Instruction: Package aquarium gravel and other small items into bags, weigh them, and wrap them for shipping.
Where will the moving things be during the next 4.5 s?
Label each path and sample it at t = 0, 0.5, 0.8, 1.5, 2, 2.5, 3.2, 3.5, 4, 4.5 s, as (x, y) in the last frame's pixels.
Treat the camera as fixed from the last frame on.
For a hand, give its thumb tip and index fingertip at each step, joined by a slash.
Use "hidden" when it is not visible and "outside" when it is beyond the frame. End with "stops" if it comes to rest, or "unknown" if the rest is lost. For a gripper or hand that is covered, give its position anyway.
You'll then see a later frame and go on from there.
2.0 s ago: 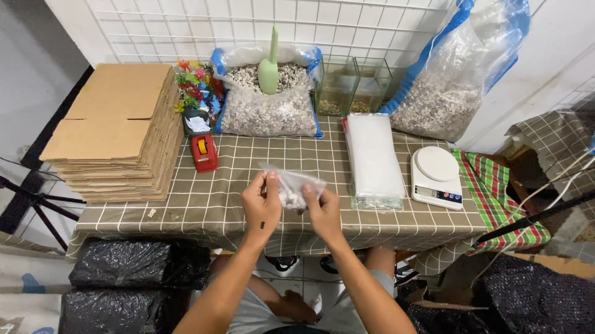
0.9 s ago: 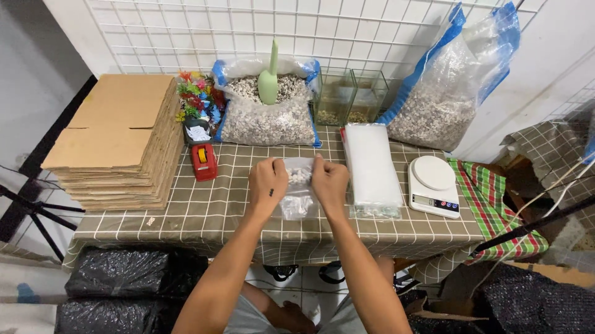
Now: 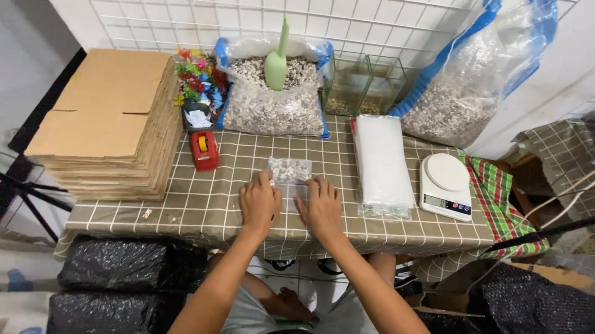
small clear bag of gravel: (289, 178) (289, 177) (289, 178) (292, 171) (291, 186) (293, 206) (296, 199) (295, 199) (296, 185) (297, 179)
left hand: (274, 189)/(270, 181) (279, 172)/(268, 176) (278, 173)/(260, 173) (289, 185)/(290, 163) (290, 239)/(285, 208) (279, 239)/(284, 235) (278, 196)/(278, 196) (279, 194)/(280, 191) (276, 178)/(280, 177) (274, 194)/(274, 192)
right hand: (296, 198)/(306, 185) (297, 199)/(298, 179) (297, 195)/(309, 171) (295, 200)/(296, 171) (300, 237)/(301, 208) (310, 244)/(311, 236) (313, 192)/(313, 192) (309, 191)/(309, 190) (315, 175)/(315, 174) (318, 193)/(319, 190)

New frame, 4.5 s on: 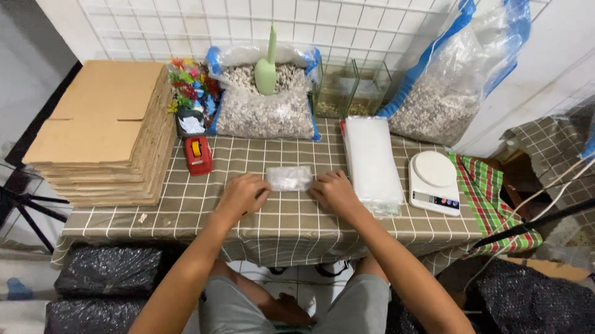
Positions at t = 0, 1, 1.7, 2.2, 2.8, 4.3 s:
left hand: (267, 193)/(267, 191) (298, 186)/(289, 166) (286, 168)/(282, 155) (285, 169)/(282, 156) (308, 167)/(301, 152) (320, 159)/(303, 139)
right hand: (310, 191)/(311, 189) (296, 184)/(290, 162) (292, 163)/(298, 148) (291, 165)/(298, 148) (335, 183)/(334, 168) (340, 183)/(339, 171)

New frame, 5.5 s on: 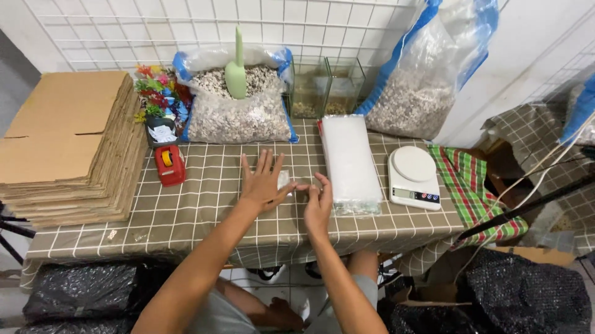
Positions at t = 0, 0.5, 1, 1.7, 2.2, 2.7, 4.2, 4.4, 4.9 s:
small clear bag of gravel: (276, 183) (277, 184) (277, 186) (268, 184) (268, 184) (267, 184) (258, 176) stops
left hand: (296, 182)/(281, 157) (293, 180)/(280, 156) (293, 178)/(281, 158) (294, 178)/(288, 160) (257, 165)/(255, 155) (245, 174)/(246, 172) (285, 176)/(282, 158) (285, 175)/(284, 158) (280, 167)/(277, 149)
right hand: (314, 187)/(316, 173) (316, 188)/(317, 174) (316, 187)/(317, 174) (317, 188)/(319, 173) (312, 186)/(308, 178) (286, 196)/(281, 191) (270, 205)/(277, 182) stops

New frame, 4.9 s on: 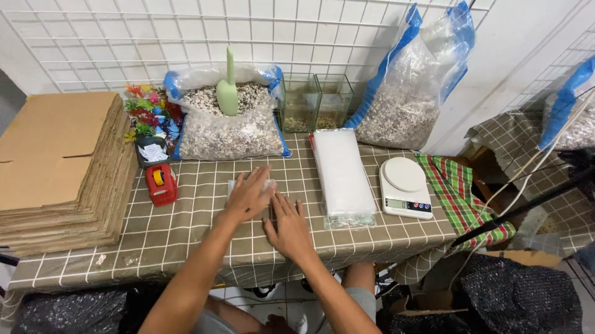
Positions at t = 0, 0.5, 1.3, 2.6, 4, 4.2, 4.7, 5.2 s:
left hand: (274, 182)/(270, 164) (227, 200)/(209, 182) (248, 241)/(222, 220) (263, 241)/(245, 211) (21, 301)/(4, 275) (15, 295)/(7, 273) (5, 290)/(9, 286) (3, 271)/outside
right hand: (263, 220)/(272, 196) (269, 217)/(279, 194) (272, 231)/(284, 206) (373, 254)/(379, 236) (191, 284)/(179, 234) (204, 277)/(185, 233) (221, 270)/(193, 231) (163, 264)/(163, 227)

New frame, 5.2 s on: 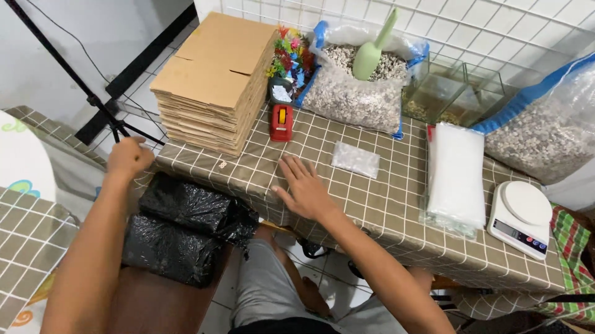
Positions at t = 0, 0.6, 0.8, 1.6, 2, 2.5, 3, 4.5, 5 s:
left hand: (151, 150)/(146, 142) (173, 132)/(170, 143) (175, 141)/(167, 146) (154, 112)/(158, 114) (156, 123)/(172, 140) (158, 124)/(170, 139) (115, 82)/(133, 76) (431, 231)/(425, 232) (460, 269)/(438, 266)
right hand: (271, 193)/(279, 163) (262, 188)/(268, 158) (261, 186)/(267, 156) (237, 155)/(247, 135) (227, 169)/(242, 143) (223, 173)/(239, 145) (234, 120)/(254, 103) (493, 274)/(482, 275) outside

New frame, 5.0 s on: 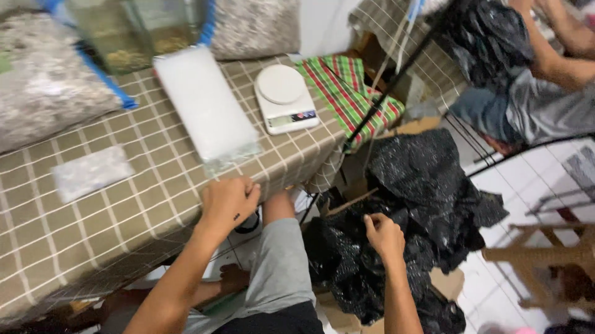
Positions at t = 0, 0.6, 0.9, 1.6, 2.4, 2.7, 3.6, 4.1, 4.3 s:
crumpled black bubble wrap: (363, 260) (382, 252) (387, 254) (374, 252) (382, 248) (386, 248) stops
left hand: (259, 189)/(246, 201) (259, 189)/(245, 199) (262, 190)/(248, 198) (258, 193)/(245, 201) (261, 190)/(246, 198) (303, 203)/(283, 209) (312, 239)/(316, 238) (318, 244)/(318, 246) (322, 242)/(320, 244)
right hand: (367, 218)/(369, 223) (367, 271)/(387, 256) (370, 252)/(387, 237) (367, 265)/(366, 262) (325, 233)/(329, 227) (365, 258)/(366, 255) (333, 227)/(344, 216) (333, 225)/(337, 214) (336, 223)/(335, 226)

